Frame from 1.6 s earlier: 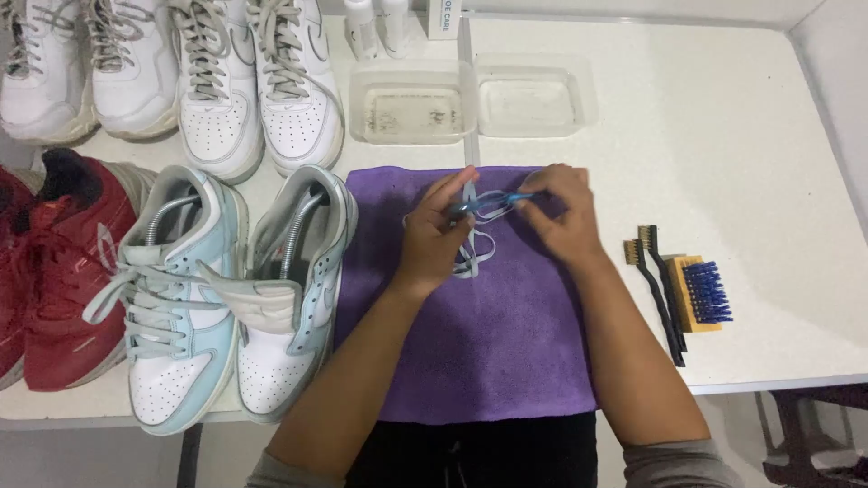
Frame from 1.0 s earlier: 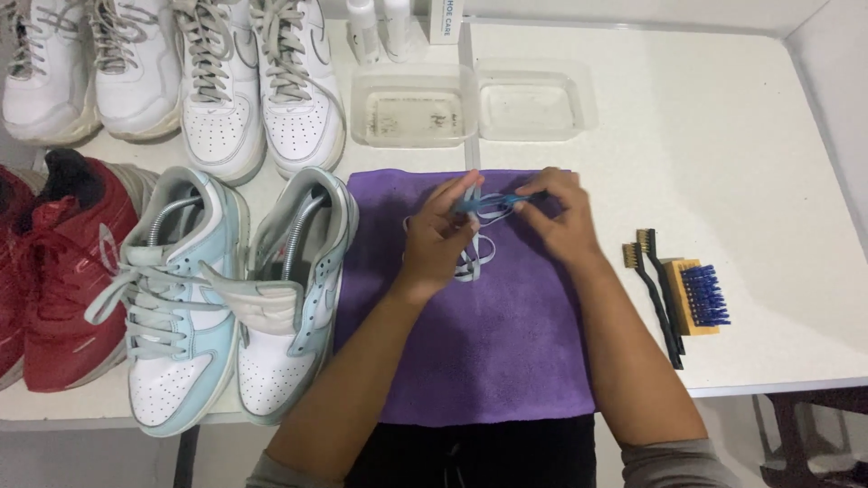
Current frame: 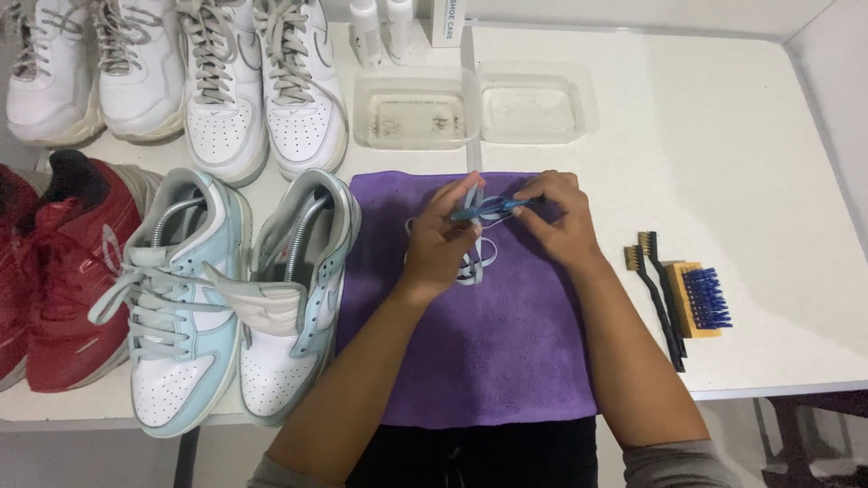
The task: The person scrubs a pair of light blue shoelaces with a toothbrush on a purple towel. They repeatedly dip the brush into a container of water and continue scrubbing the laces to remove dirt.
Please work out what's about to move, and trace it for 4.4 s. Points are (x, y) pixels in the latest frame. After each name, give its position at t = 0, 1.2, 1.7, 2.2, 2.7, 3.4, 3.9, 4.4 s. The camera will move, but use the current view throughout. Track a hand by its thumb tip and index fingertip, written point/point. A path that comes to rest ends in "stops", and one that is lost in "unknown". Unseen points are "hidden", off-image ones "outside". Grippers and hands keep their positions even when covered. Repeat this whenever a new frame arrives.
blue toothbrush: (505, 206) (516, 202) (528, 197) (511, 206) (565, 174) (550, 191) (565, 182) (535, 182)
light blue shoelace: (475, 233) (474, 231) (473, 230) (471, 231) (478, 229) (499, 241) (505, 240) (490, 229)
left hand: (478, 228)/(476, 175) (470, 227)/(463, 169) (467, 223)/(460, 164) (465, 228)/(459, 168) (480, 239)/(478, 177) (502, 257)/(517, 206) (504, 256)/(521, 231) (489, 237)/(508, 207)
right hand: (512, 209)/(515, 200) (521, 205)/(524, 195) (534, 202)/(538, 190) (515, 208)/(519, 198) (545, 183)/(553, 165) (521, 198)/(521, 191) (543, 182)/(539, 180) (532, 195)/(537, 176)

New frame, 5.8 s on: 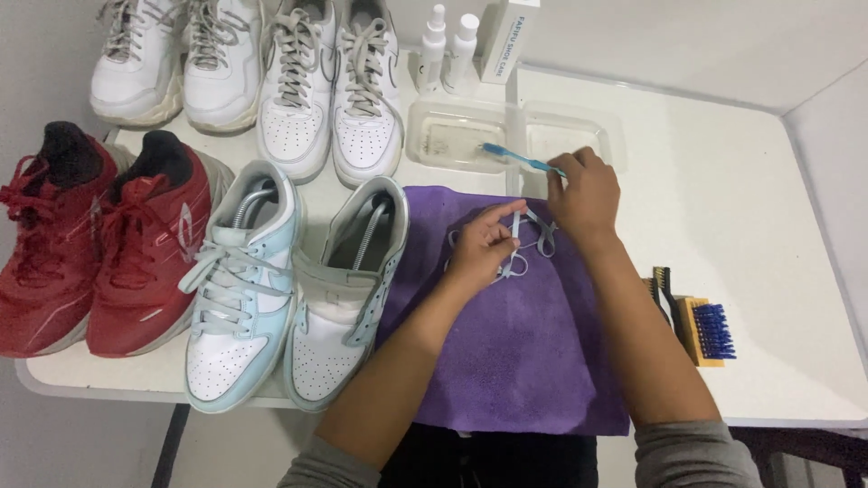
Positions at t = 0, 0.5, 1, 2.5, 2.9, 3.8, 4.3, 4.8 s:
blue toothbrush: (537, 164) (587, 205) (558, 241) (546, 244) (564, 232) (564, 232) (579, 222) (594, 220)
light blue shoelace: (514, 239) (511, 235) (523, 243) (519, 243) (523, 242) (526, 239) (529, 239) (533, 246)
left hand: (513, 247)/(520, 209) (507, 243)/(509, 198) (523, 253)/(533, 206) (516, 250)/(527, 199) (522, 248)/(528, 192) (531, 253)/(533, 193) (529, 254)/(533, 195) (534, 261)/(547, 217)
right hand: (554, 173)/(553, 169) (603, 214)/(603, 209) (563, 242)/(571, 234) (557, 246)/(561, 239) (572, 237)/(575, 230) (569, 234)/(572, 226) (586, 229)/(588, 221) (564, 241)/(563, 220)

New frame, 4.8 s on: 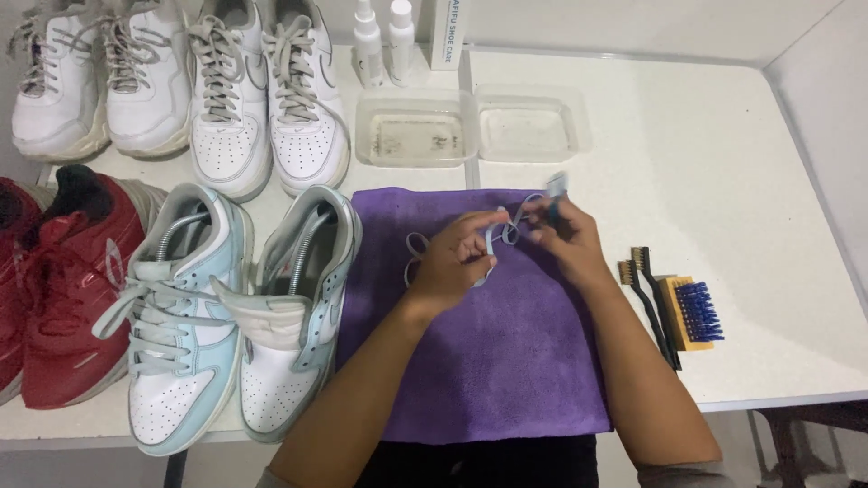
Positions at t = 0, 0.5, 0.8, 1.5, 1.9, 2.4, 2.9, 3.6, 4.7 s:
blue toothbrush: (555, 209) (543, 230) (548, 220) (535, 217) (509, 237) (530, 224) (543, 218) (538, 208) (514, 238)
light blue shoelace: (490, 244) (500, 254) (504, 254) (480, 239) (476, 237) (481, 240) (496, 253) (496, 247) (479, 234)
left hand: (493, 260)/(500, 212) (500, 273)/(518, 232) (498, 277)/(516, 235) (477, 257)/(488, 205) (475, 256)/(487, 202) (483, 255)/(491, 202) (499, 274)/(514, 229) (494, 266)/(508, 235) (479, 254)/(486, 197)
right hand: (524, 235)/(523, 211) (509, 237)/(514, 230) (519, 228)/(524, 217) (539, 223)/(541, 214) (515, 241)/(517, 230) (533, 229)/(535, 217) (517, 231)/(517, 229) (527, 222)/(531, 211) (515, 243)/(524, 231)

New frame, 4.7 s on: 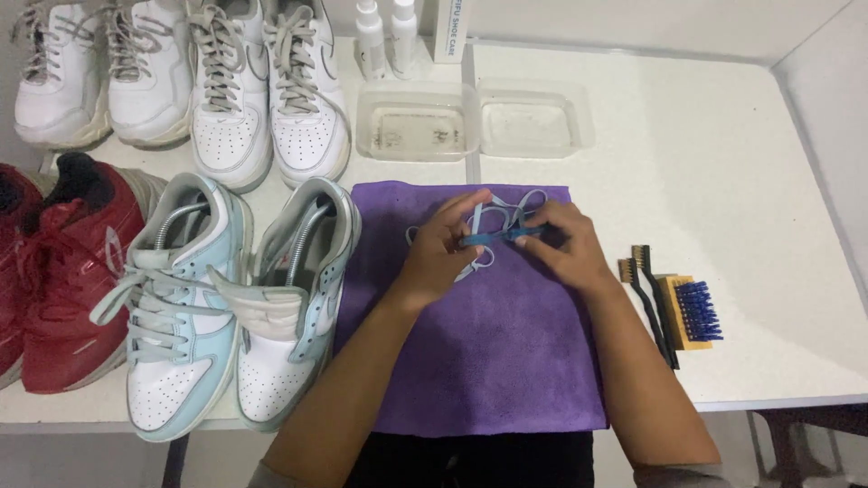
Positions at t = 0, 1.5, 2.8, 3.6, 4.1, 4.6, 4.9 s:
blue toothbrush: (513, 235) (524, 226) (534, 227) (523, 232) (518, 230) (558, 196) (534, 223)
left hand: (477, 250)/(484, 193) (483, 257)/(488, 195) (491, 260)/(492, 198) (487, 259)/(490, 195) (484, 259)/(490, 195) (483, 254)/(478, 188) (493, 261)/(494, 199)
right hand: (514, 240)/(523, 227) (527, 233)/(535, 219) (536, 233)/(547, 219) (528, 235)/(538, 220) (517, 236)/(529, 220) (555, 205)/(561, 201) (517, 238)/(515, 222)

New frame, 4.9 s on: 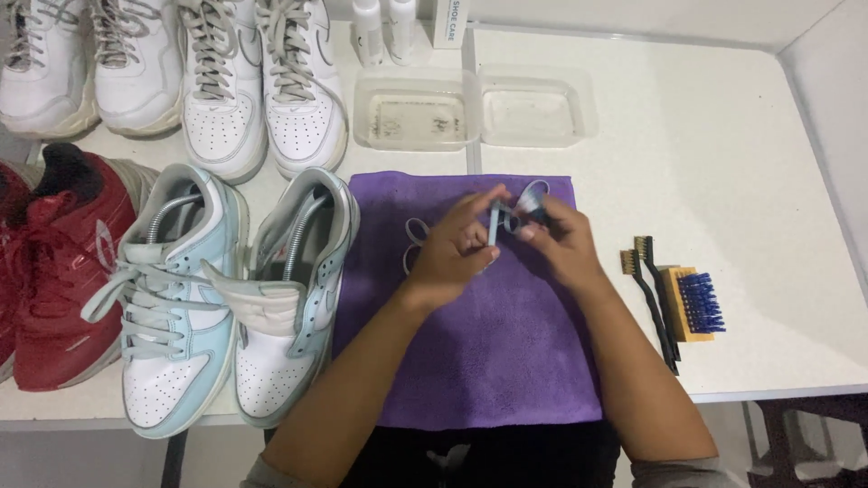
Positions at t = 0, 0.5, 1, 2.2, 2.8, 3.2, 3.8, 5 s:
blue toothbrush: (537, 214) (555, 201) (599, 178) (576, 211) (561, 208) (566, 202) (537, 203) (530, 220)
light blue shoelace: (492, 232) (509, 244) (515, 245) (512, 241) (520, 246) (521, 250) (499, 245) (485, 238)
left hand: (496, 253)/(498, 190) (511, 274)/(529, 221) (503, 264)/(526, 243) (517, 268)/(542, 231) (525, 275)/(531, 249) (516, 272)/(534, 251) (504, 261)/(511, 212) (490, 248)/(495, 195)
right hand: (520, 229)/(518, 213) (530, 215)/(529, 208) (587, 179)/(587, 178) (549, 210)/(549, 203) (541, 215)/(537, 206) (546, 206)/(543, 201) (540, 210)/(542, 202) (531, 219)/(540, 207)

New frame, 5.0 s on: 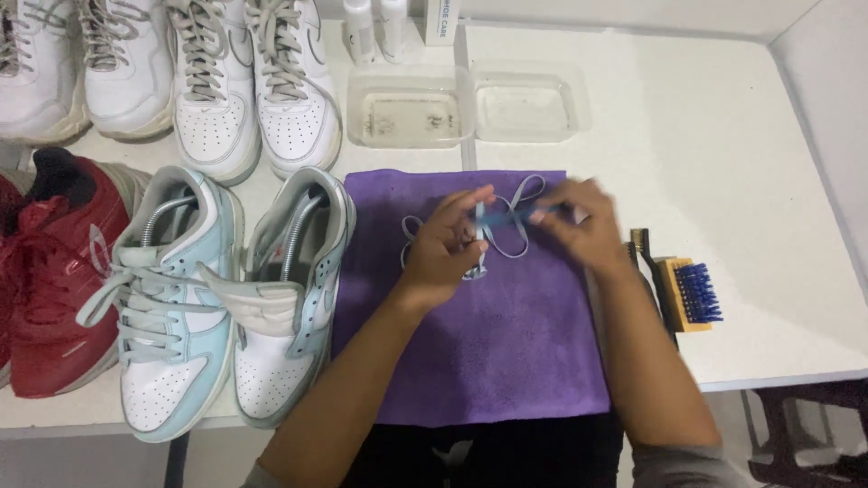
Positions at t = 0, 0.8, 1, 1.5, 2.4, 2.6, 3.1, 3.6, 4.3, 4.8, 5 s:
blue toothbrush: (526, 214) (461, 120) (477, 119) (536, 146) (517, 220) (528, 213) (539, 201) (514, 222) (539, 201) (515, 222) (524, 218)
left hand: (487, 244)/(490, 190) (476, 239)/(477, 180) (476, 239)/(476, 180) (475, 238)/(475, 179) (484, 242)/(490, 183) (486, 242)/(489, 184) (483, 242)/(490, 184) stops
right hand: (526, 214)/(536, 201) (470, 119)/(481, 113) (491, 120)/(508, 116) (551, 150)/(572, 149) (520, 221)/(533, 210) (530, 214)/(541, 204) (541, 206)/(551, 197) (515, 223)/(526, 213) (540, 203)/(551, 195) (519, 222)/(528, 213) (523, 222)/(535, 209)

